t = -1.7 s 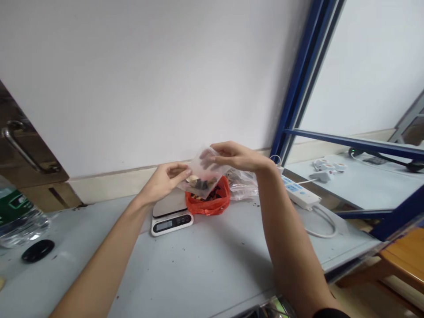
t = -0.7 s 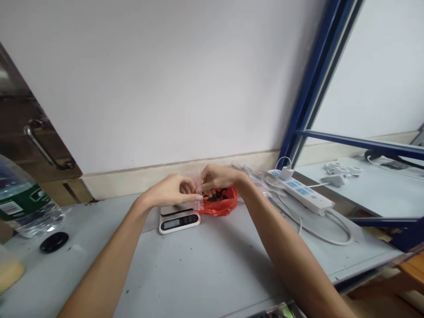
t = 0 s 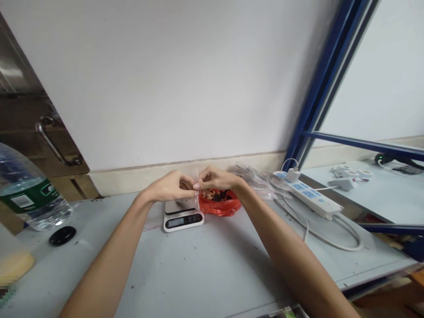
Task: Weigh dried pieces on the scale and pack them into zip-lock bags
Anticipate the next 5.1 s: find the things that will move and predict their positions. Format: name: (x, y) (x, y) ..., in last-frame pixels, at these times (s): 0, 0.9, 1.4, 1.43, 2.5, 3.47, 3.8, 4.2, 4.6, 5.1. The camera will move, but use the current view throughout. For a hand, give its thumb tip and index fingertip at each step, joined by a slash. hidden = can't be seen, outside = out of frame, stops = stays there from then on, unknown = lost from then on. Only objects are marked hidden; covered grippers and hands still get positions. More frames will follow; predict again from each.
clear zip-lock bag: (189, 194) (188, 196) (188, 188) (188, 188) (212, 177) (178, 165) (116, 199) (138, 215) (138, 216) (144, 214)
left hand: (201, 195)/(193, 199) (195, 195)/(192, 204) (182, 181)/(181, 189) (183, 180)/(182, 188) (198, 169)/(190, 157) (159, 163)/(155, 156) (120, 187)/(119, 186) (132, 206)/(135, 202) (150, 207)/(157, 203) (161, 208)/(166, 191)
right hand: (191, 191)/(203, 194) (198, 191)/(200, 195) (209, 177)/(212, 177) (208, 177)/(209, 176) (236, 181)/(236, 184) (198, 166)/(201, 167) (151, 198)/(146, 200) (138, 236)/(143, 233) (143, 234)/(143, 236) (200, 178)/(195, 178)

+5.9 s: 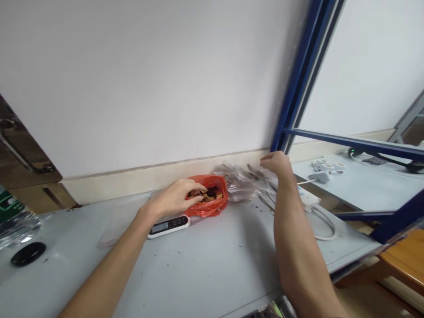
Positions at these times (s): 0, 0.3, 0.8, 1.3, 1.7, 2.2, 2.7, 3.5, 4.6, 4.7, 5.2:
clear zip-lock bag: (260, 172) (227, 158) (158, 177) (152, 201) (158, 193) (173, 179) (195, 171) (196, 176) (134, 177) (123, 182) (99, 230)
left hand: (204, 197)/(210, 196) (194, 168)/(188, 153) (165, 158)/(160, 160) (184, 189)/(186, 194) (168, 182)/(168, 186) (169, 166)/(171, 163) (182, 174)/(181, 174) (187, 169)/(183, 165) (137, 183)/(139, 172) (120, 195)/(125, 185) (110, 216)/(109, 216)
right hand: (260, 165)/(255, 163) (234, 143)/(228, 136) (197, 176)/(202, 177) (180, 186)/(188, 187) (192, 180)/(197, 179) (189, 190)/(178, 165) (208, 182)/(192, 152) (226, 184)/(225, 184) (180, 163)/(186, 163) (170, 165)/(170, 166) (119, 243)/(120, 242)

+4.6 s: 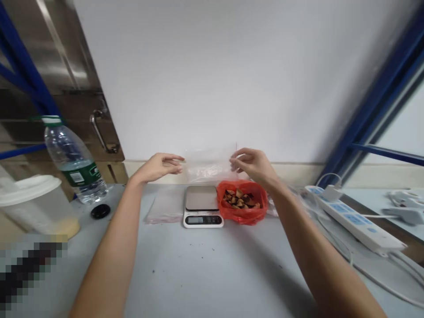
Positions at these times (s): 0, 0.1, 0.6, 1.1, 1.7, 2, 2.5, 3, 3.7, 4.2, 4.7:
clear zip-lock bag: (209, 164) (199, 167) (165, 203) (164, 205) (167, 203) stops
clear zip-lock bag: hidden hidden hidden hidden hidden (283, 186) (288, 172) (231, 177) (222, 191) (221, 187) (229, 174)
left hand: (186, 172)/(185, 163) (169, 180)/(171, 172) (156, 196)/(154, 196) (171, 204)/(178, 194) (205, 193)/(209, 182) (231, 201)/(237, 198) (239, 177)/(232, 162) (223, 166)/(212, 154) (232, 190)/(228, 197) (217, 182)/(217, 188) (221, 159)/(222, 160)
right hand: (226, 160)/(231, 162) (215, 161)/(214, 162) (161, 220)/(160, 220) (168, 225)/(164, 226) (269, 179)/(265, 166) (282, 187)/(276, 181) (282, 156)/(273, 156) (247, 174)/(256, 179) (229, 187)/(234, 189) (235, 185)/(242, 187) (233, 188)/(222, 165)

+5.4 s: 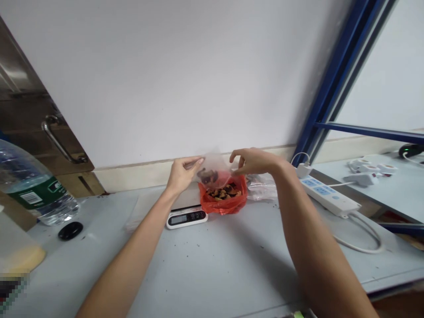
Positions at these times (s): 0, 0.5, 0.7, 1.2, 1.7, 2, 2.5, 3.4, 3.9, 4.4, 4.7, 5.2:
clear zip-lock bag: (213, 171) (220, 163) (217, 158) (158, 167) (114, 220) (115, 222) (147, 212) stops
clear zip-lock bag: hidden hidden hidden hidden hidden hidden hidden (262, 178) (221, 153) (193, 167) (195, 184) (194, 188)
left hand: (206, 159)/(205, 159) (210, 158)/(209, 150) (204, 152)/(200, 153) (153, 177)/(150, 176) (139, 208)/(134, 204) (147, 212)/(155, 200) (183, 199)/(189, 187) (232, 196)/(220, 206) (208, 157)/(200, 151) (186, 162)/(181, 149) (200, 172)/(195, 173) (200, 185)/(201, 190)
right hand: (235, 176)/(229, 169) (235, 167)/(237, 170) (229, 172)/(228, 166) (193, 158)/(190, 157) (145, 227)/(146, 229) (151, 231)/(146, 232) (220, 188)/(220, 189) (265, 173)/(265, 175) (232, 140)/(233, 149) (209, 176)/(217, 179) (201, 182)/(209, 185) (199, 185)/(208, 185)

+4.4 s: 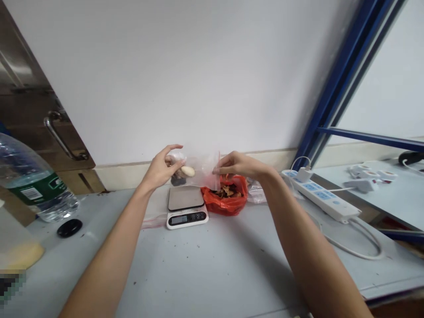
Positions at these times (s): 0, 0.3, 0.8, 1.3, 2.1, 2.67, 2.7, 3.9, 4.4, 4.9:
clear zip-lock bag: (195, 168) (197, 184) (195, 189) (196, 179) (212, 166) (219, 173) (219, 172) (220, 161) (216, 157) (194, 174)
left hand: (188, 162)/(183, 149) (202, 173)/(197, 173) (202, 185)/(203, 191) (184, 169)/(184, 174) (194, 161)/(190, 155) (212, 159)/(214, 156) (212, 159)/(214, 156) (210, 172)/(210, 173) (210, 169)/(205, 163) (184, 154)/(180, 158)
right hand: (211, 177)/(219, 180) (204, 183)/(211, 185) (201, 186)/(209, 186) (215, 169)/(218, 170) (232, 180)/(218, 164) (233, 178)/(230, 175) (234, 178)/(232, 177) (236, 166)/(239, 168) (228, 168)/(230, 166) (203, 182)/(209, 177)

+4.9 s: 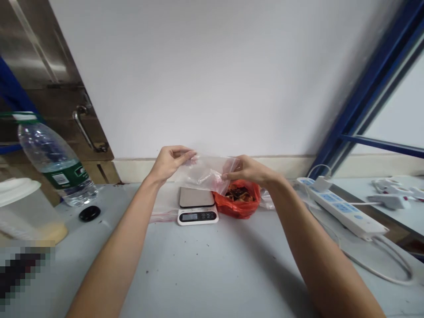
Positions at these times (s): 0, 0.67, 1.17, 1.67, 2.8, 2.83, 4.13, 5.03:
clear zip-lock bag: (209, 172) (168, 168) (159, 206) stops
left hand: (201, 152)/(196, 155) (150, 159)/(149, 156) (158, 196)/(163, 193) (171, 204)/(174, 186) (250, 209)/(252, 214) (249, 206)/(251, 210) (215, 169)/(211, 166) (226, 184)/(219, 193)
right hand: (218, 181)/(223, 177) (182, 172)/(181, 168) (160, 220)/(165, 219) (177, 210)/(173, 218) unknown

